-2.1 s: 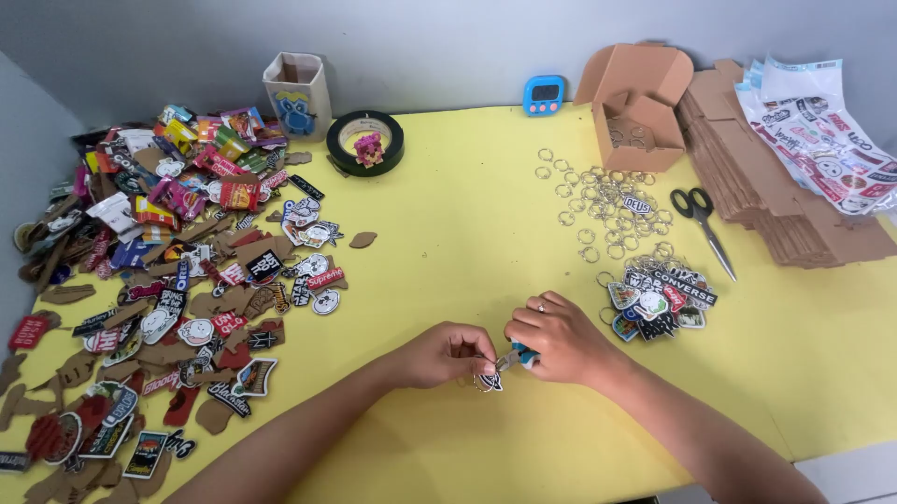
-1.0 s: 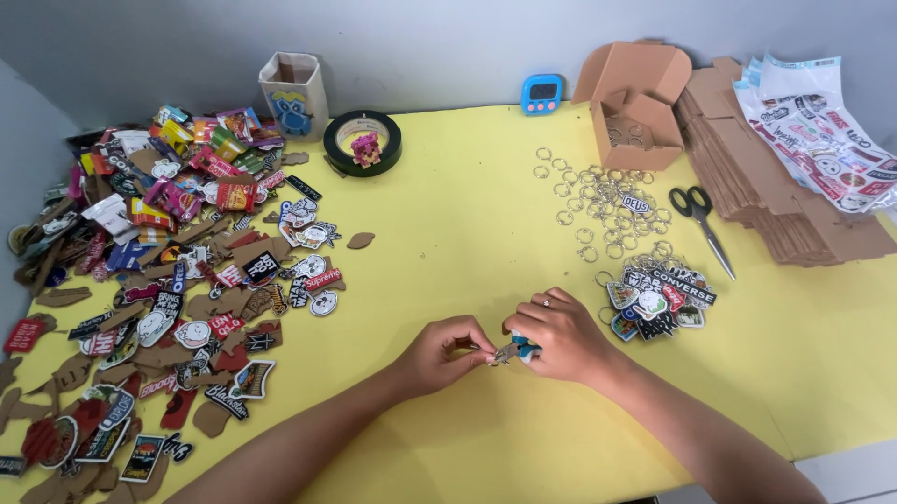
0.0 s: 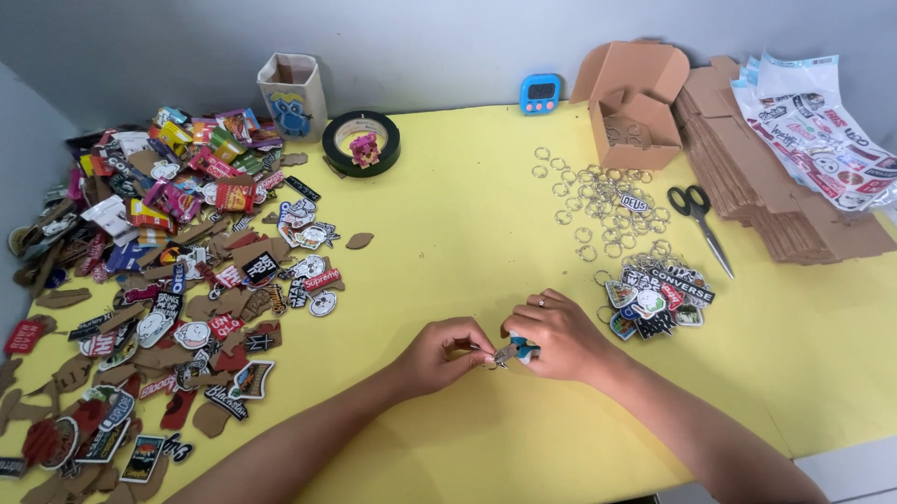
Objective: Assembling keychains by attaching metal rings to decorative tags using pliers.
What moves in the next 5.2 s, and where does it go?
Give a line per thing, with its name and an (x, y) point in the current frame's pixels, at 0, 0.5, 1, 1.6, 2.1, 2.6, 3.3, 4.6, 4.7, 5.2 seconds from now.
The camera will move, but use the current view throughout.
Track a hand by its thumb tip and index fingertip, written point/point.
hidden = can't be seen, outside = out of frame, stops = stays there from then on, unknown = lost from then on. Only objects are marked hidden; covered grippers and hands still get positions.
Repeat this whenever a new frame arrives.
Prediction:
blue-handled pliers: (519, 349) (518, 351) (518, 348) (518, 348) (518, 349) (519, 349) (519, 352) (519, 347) (519, 347) (517, 326)
black-and-white tag with key ring: (496, 361) (497, 364) (495, 360) (495, 362) (496, 363) (497, 363) (496, 368) (496, 364) (496, 364) (478, 326)
left hand: (492, 358)/(493, 354) (492, 361)/(493, 356) (492, 359)/(492, 356) (492, 359)/(492, 355) (492, 362)/(492, 356) (491, 360)/(493, 355) (494, 365)/(494, 358) (494, 359)/(493, 352) (494, 361)/(494, 353) (477, 319)/(476, 315)
right hand: (523, 336)/(516, 339) (527, 339)/(521, 342) (528, 336)/(519, 337) (530, 335)/(520, 337) (530, 335)/(520, 339) (528, 337)/(522, 338) (533, 338)/(527, 344) (525, 335)/(515, 335) (524, 336)/(517, 336) (514, 334)/(501, 295)

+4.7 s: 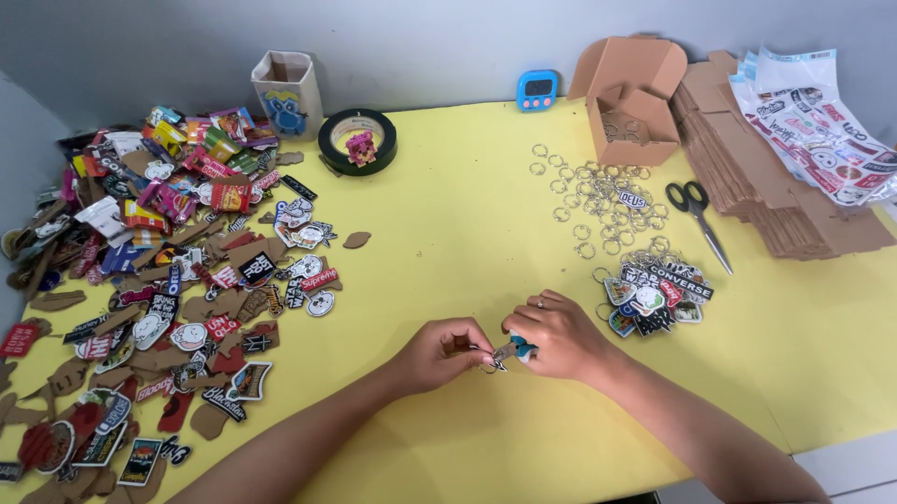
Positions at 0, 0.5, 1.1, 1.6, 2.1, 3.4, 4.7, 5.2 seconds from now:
blue-handled pliers: (517, 346) (516, 325) (508, 333) (511, 342) stops
black-and-white tag with key ring: (495, 364) (476, 325) (476, 323) (492, 335) (491, 334) (608, 299) stops
left hand: (493, 360)/(493, 352) (475, 319)/(474, 314) (478, 320)/(473, 317) (487, 336)/(485, 331) (489, 342)/(489, 333) (232, 328)/(233, 311) (219, 281)/(195, 268) (203, 308)/(195, 290)
right hand: (523, 335)/(516, 335) (513, 333)/(500, 294) (489, 335)/(484, 342) (503, 320)/(505, 313) (505, 310)/(504, 308) (468, 457)/(469, 456) (468, 441)/(466, 445) (466, 441)/(464, 445)

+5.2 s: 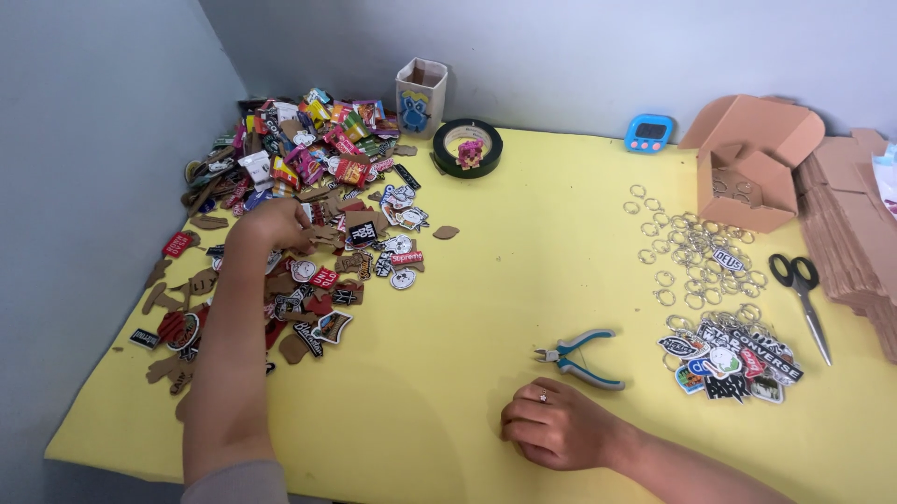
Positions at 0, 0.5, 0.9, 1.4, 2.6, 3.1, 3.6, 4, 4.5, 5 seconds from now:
blue-handled pliers: (569, 358) (569, 358) (569, 358) (569, 358) (569, 358) (569, 358) (584, 349) (609, 321) (624, 305) (624, 305)
round white cartoon tag: (306, 214) (470, 242) (510, 294) (509, 295) (515, 296) (531, 300) (530, 293) (532, 301) (535, 309) (536, 309)
left hand: (313, 254)/(310, 238) (470, 248)/(479, 232) (515, 307)/(522, 286) (513, 318)/(518, 279) (513, 306)/(524, 282) (532, 306)/(534, 284) (529, 291)/(531, 281) (532, 298)/(534, 290) (534, 304)/(536, 299) (535, 305)/(537, 302)
right hand: (511, 432)/(507, 436) (511, 433)/(508, 436) (515, 429)/(512, 428) (594, 346)/(593, 342) (604, 355)/(609, 363) (611, 361)/(617, 365) (565, 363)/(568, 367) (590, 324)/(592, 322) (543, 378)/(550, 386) (570, 375)/(568, 390)

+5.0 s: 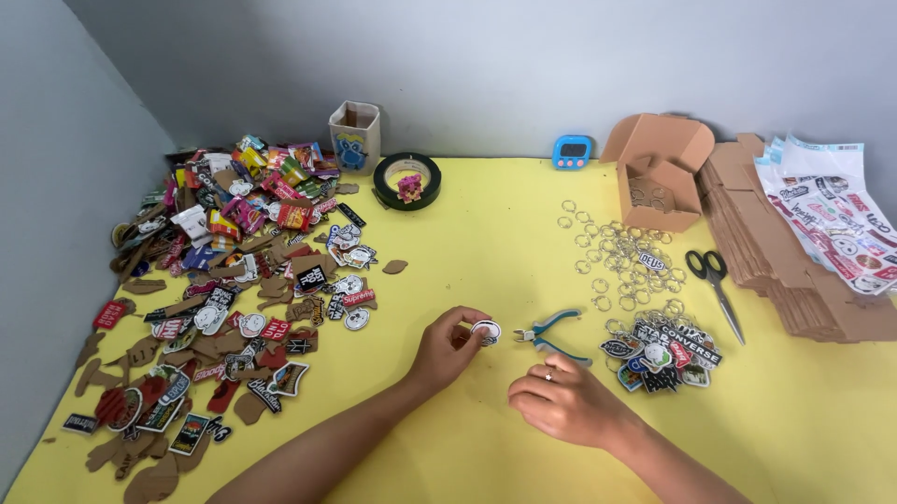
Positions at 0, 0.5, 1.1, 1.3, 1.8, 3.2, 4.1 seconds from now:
round white cartoon tag: (486, 332) (487, 333) (487, 333) (490, 332) (498, 345) stops
tiny metal pin: hidden hidden (504, 394) (505, 387) (509, 341) stops
left hand: (484, 328)/(487, 325) (487, 329)/(487, 327) (485, 329)/(486, 326) (487, 330)/(488, 320) (497, 349)/(490, 342) (498, 346)/(485, 349) (501, 349)/(489, 351)
right hand: (522, 391)/(522, 405) (530, 375)/(527, 390) (505, 394)/(508, 395) (505, 387)/(506, 389) (506, 346)/(518, 351) (512, 346)/(530, 360) (505, 348)/(509, 347)

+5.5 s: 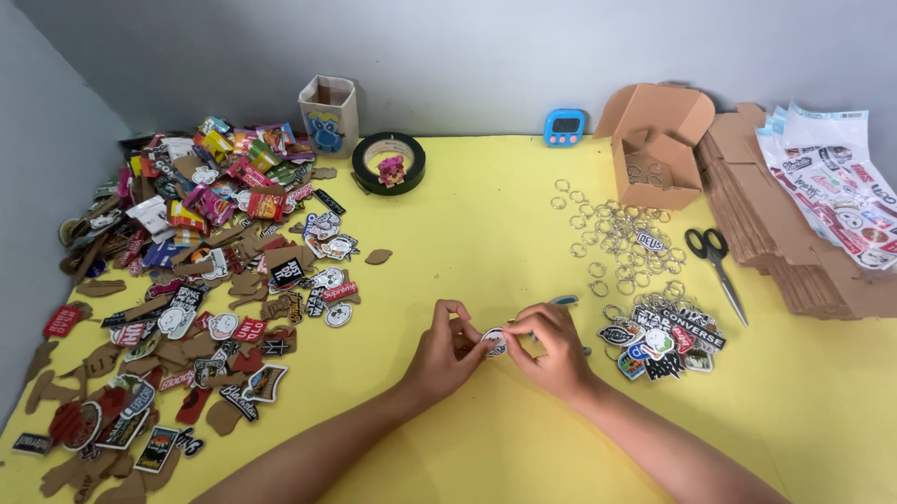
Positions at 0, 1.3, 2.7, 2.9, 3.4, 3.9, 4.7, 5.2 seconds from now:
tiny metal pin: (503, 332) (501, 339) (516, 354) (515, 343) (497, 368) (505, 356) (498, 345) (501, 340)
left hand: (489, 346)/(467, 322) (488, 344)/(463, 320) (488, 348)/(463, 322) (489, 344)/(465, 325) (479, 329)/(477, 325) (478, 327)/(489, 326) (492, 346)/(487, 338) (499, 355)/(490, 344)
right hand: (508, 331)/(507, 335) (504, 338)/(506, 339) (518, 355)/(518, 352) (521, 345)/(519, 344) (502, 372)/(501, 369) (508, 360)/(507, 357) (506, 346)/(506, 347) (510, 339)/(512, 339)

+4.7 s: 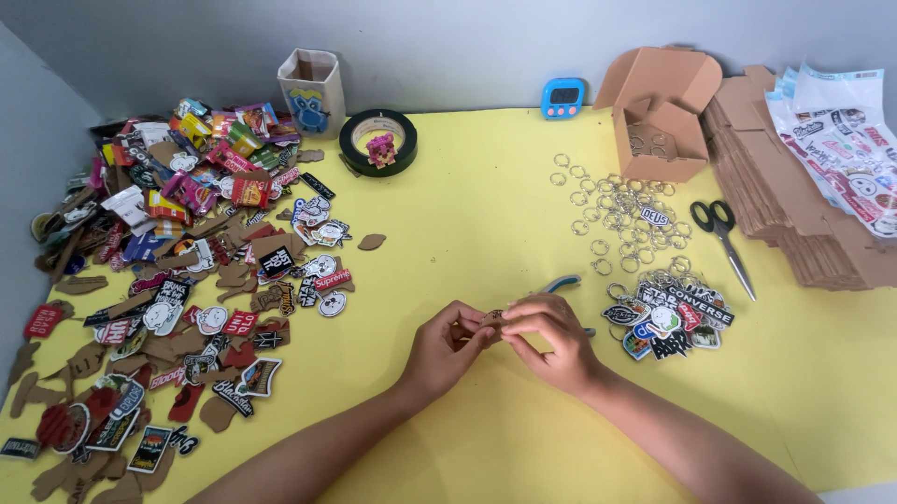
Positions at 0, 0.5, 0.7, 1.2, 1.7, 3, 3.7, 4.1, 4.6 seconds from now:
round white cartoon tag: (491, 322) (497, 330) (498, 333) (497, 332) (495, 329) (498, 342) (497, 333) stops
left hand: (493, 331)/(487, 322) (500, 340)/(491, 329) (494, 342)/(484, 309) (494, 342)/(477, 302) (493, 340)/(474, 301) (497, 347)/(482, 313) stops

